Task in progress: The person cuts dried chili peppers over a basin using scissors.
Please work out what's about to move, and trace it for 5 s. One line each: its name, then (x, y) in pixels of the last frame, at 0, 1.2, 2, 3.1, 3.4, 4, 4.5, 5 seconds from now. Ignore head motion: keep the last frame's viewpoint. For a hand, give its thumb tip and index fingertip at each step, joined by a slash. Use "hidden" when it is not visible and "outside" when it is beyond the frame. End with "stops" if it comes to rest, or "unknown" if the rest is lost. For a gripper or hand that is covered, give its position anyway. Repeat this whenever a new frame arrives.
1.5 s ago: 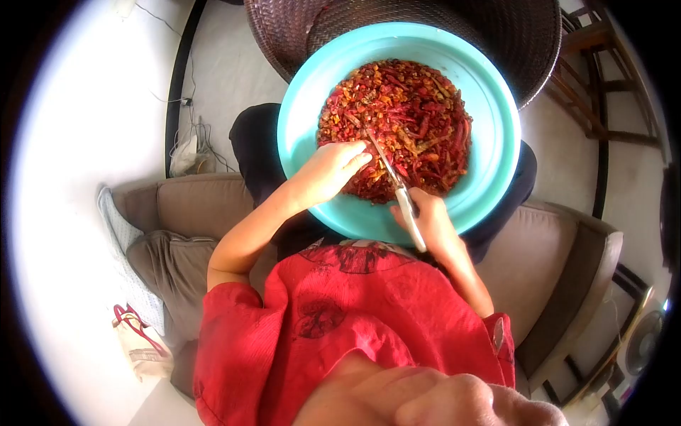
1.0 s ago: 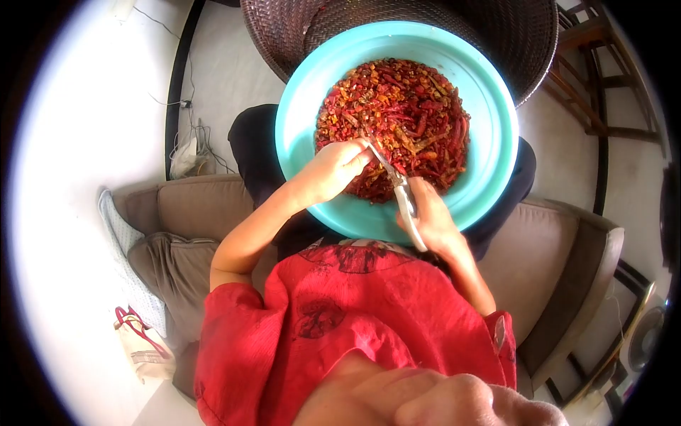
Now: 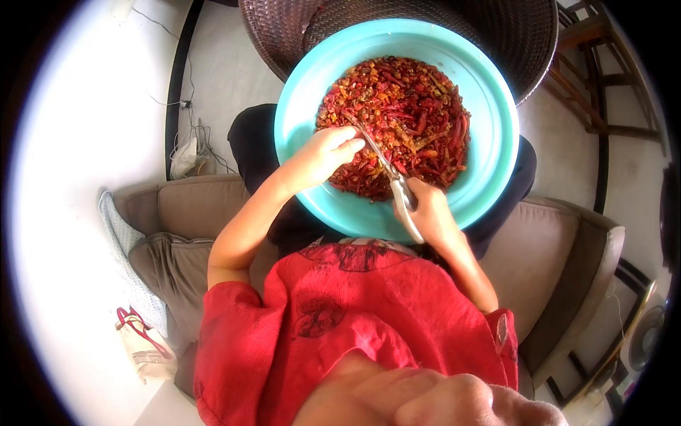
scissors with grey-white handles: (396, 179) (395, 174) (396, 175) (400, 177) (396, 174) (419, 180) (471, 197) (420, 179)
handful of dried chili peppers: hidden hidden hidden hidden hidden hidden (456, 121) (372, 135)
left hand: (361, 146)/(361, 153) (366, 144)/(365, 141) (363, 142)/(369, 146) (356, 136)/(363, 136) (360, 139)/(368, 139) (381, 124)/(387, 118) (451, 124)/(452, 123) (373, 139)/(375, 140)
right hand: (394, 194)/(407, 198) (393, 198)/(405, 188) (396, 195)/(409, 189) (400, 200)/(410, 198) (400, 201)/(411, 191) (414, 206)/(425, 205) (455, 227)/(457, 218) (423, 211)/(432, 195)

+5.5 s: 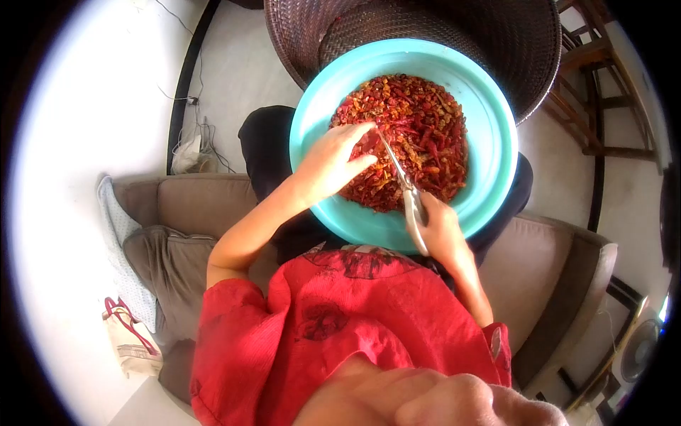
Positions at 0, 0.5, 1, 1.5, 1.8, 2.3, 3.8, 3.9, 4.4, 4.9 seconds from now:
scissors with grey-white handles: (408, 185) (440, 185) (434, 184) (421, 188) (419, 186) (417, 182) (415, 188) (416, 187) (414, 186) (411, 183)
handful of dried chili peppers: (368, 143) (363, 133) (390, 137) (394, 139) (393, 141) (388, 146) (383, 144) (387, 144) (381, 139) (380, 139)
left hand: (370, 160)/(372, 140) (363, 134)/(357, 133) (387, 142)/(386, 137) (394, 144)/(395, 141) (390, 147)/(394, 139) (390, 155)/(392, 151) (383, 150)/(383, 146) (386, 150)/(382, 145) (390, 152)/(382, 142) (388, 150)/(381, 133)
right hand: (409, 211)/(420, 209) (435, 211)/(444, 209) (434, 211)/(445, 209) (417, 214)/(424, 209) (420, 216)/(428, 202) (415, 212)/(430, 199) (416, 210)/(424, 208) (416, 212)/(426, 205) (414, 203)/(422, 210) (409, 206)/(415, 204)

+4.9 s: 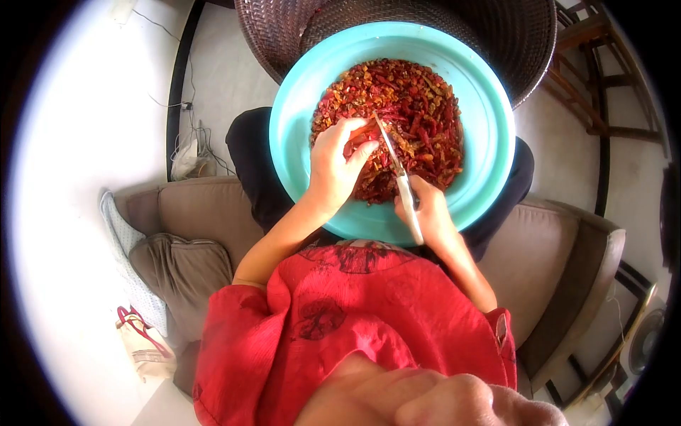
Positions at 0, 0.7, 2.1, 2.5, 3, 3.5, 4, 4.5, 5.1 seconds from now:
handful of dried chili peppers: (362, 132) (358, 143) (363, 151) (360, 145) (365, 137) stops
left hand: (372, 143)/(362, 126) (367, 146)/(360, 144) (373, 153)/(368, 147) (371, 150)/(365, 147) (372, 144)/(370, 142) (364, 140)/(363, 139) (377, 150)/(371, 145) (361, 140)/(360, 135) (363, 142)/(361, 139)

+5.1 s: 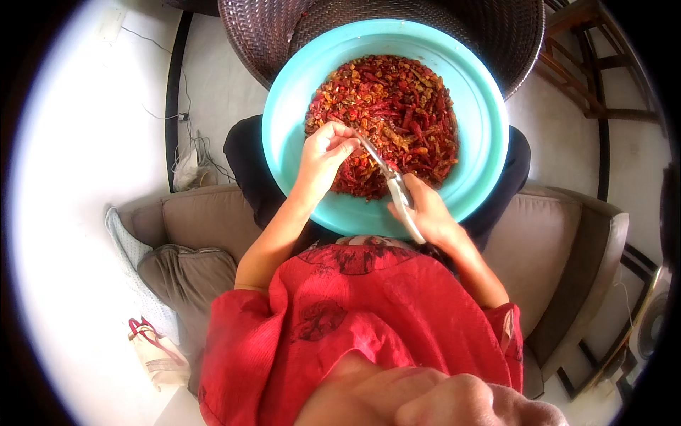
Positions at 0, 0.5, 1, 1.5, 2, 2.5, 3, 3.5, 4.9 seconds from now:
scissors with grey-white handles: (390, 176) (388, 176) (389, 175) (388, 175) (386, 180) (437, 177) (412, 178) (394, 175) (385, 172)
handful of dried chili peppers: hidden hidden hidden hidden hidden hidden (378, 133) (352, 138) (347, 139)
left hand: (355, 140)/(352, 137) (357, 147)/(354, 143) (349, 140)/(346, 138) (351, 139)/(353, 136) (357, 143)/(355, 141) (415, 135)/(425, 128) (377, 129)/(380, 133) (348, 143)/(354, 134) (342, 140)/(345, 135)
right hand: (391, 201)/(401, 192) (385, 200)/(398, 195) (389, 198)/(399, 193) (386, 201)/(398, 198) (384, 203)/(396, 198) (421, 203)/(426, 198) (401, 210)/(419, 194) (383, 206)/(407, 191) (378, 199)/(400, 191)

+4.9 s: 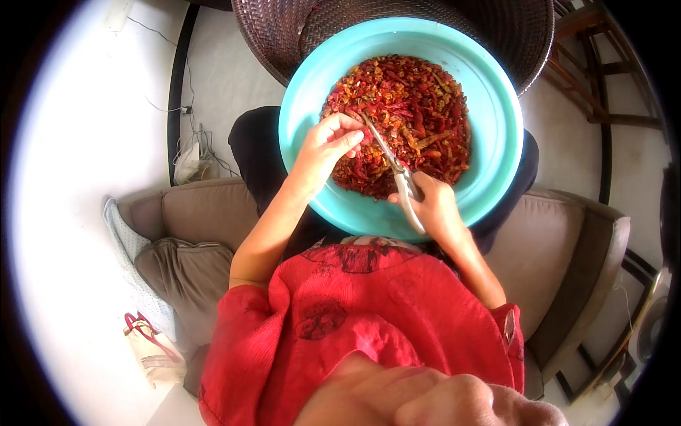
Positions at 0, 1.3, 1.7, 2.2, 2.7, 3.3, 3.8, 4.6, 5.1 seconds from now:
scissors with grey-white handles: (399, 170) (396, 172) (392, 175) (399, 174) (399, 175) (400, 173) (396, 176) (450, 170) (409, 171)
handful of dried chili peppers: hidden hidden hidden hidden hidden hidden hidden (398, 123) (368, 141)
left hand: (359, 136)/(361, 131) (357, 133)/(357, 130) (358, 137)/(360, 133) (366, 137)/(366, 135) (363, 136)/(364, 130) (361, 134)/(362, 133) (360, 134)/(360, 126) (392, 133)/(392, 126) (369, 148)/(374, 138)
right hand: (392, 198)/(413, 190) (389, 197)/(407, 191) (386, 202)/(394, 202) (388, 201)/(406, 189) (388, 205)/(408, 185) (389, 202)/(409, 185) (391, 202)/(405, 193) (439, 196)/(440, 190) (399, 204)/(418, 190)

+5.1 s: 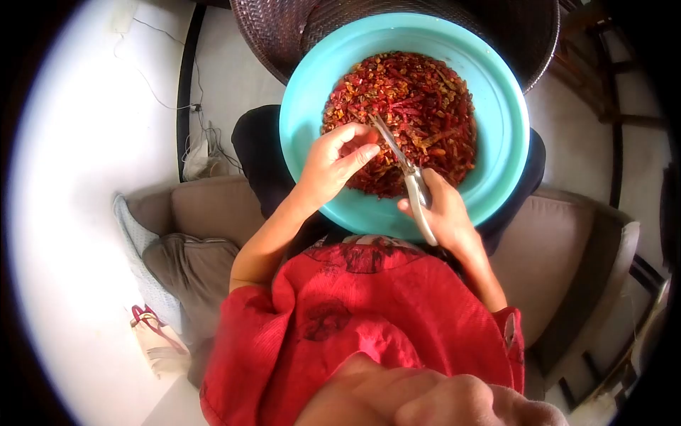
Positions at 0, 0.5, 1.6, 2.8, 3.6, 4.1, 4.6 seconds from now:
left hand: (368, 147)/(373, 137) (360, 142)/(361, 141) (364, 146)/(369, 141) (369, 142)/(375, 142) (364, 141)/(364, 141) (358, 132)/(364, 137) (366, 137)/(371, 141)
right hand: (398, 204)/(419, 189) (388, 201)/(406, 194) (398, 206)/(418, 189) (395, 202)/(415, 188) (403, 197)/(426, 190) (396, 204)/(419, 193) (395, 203)/(413, 200)

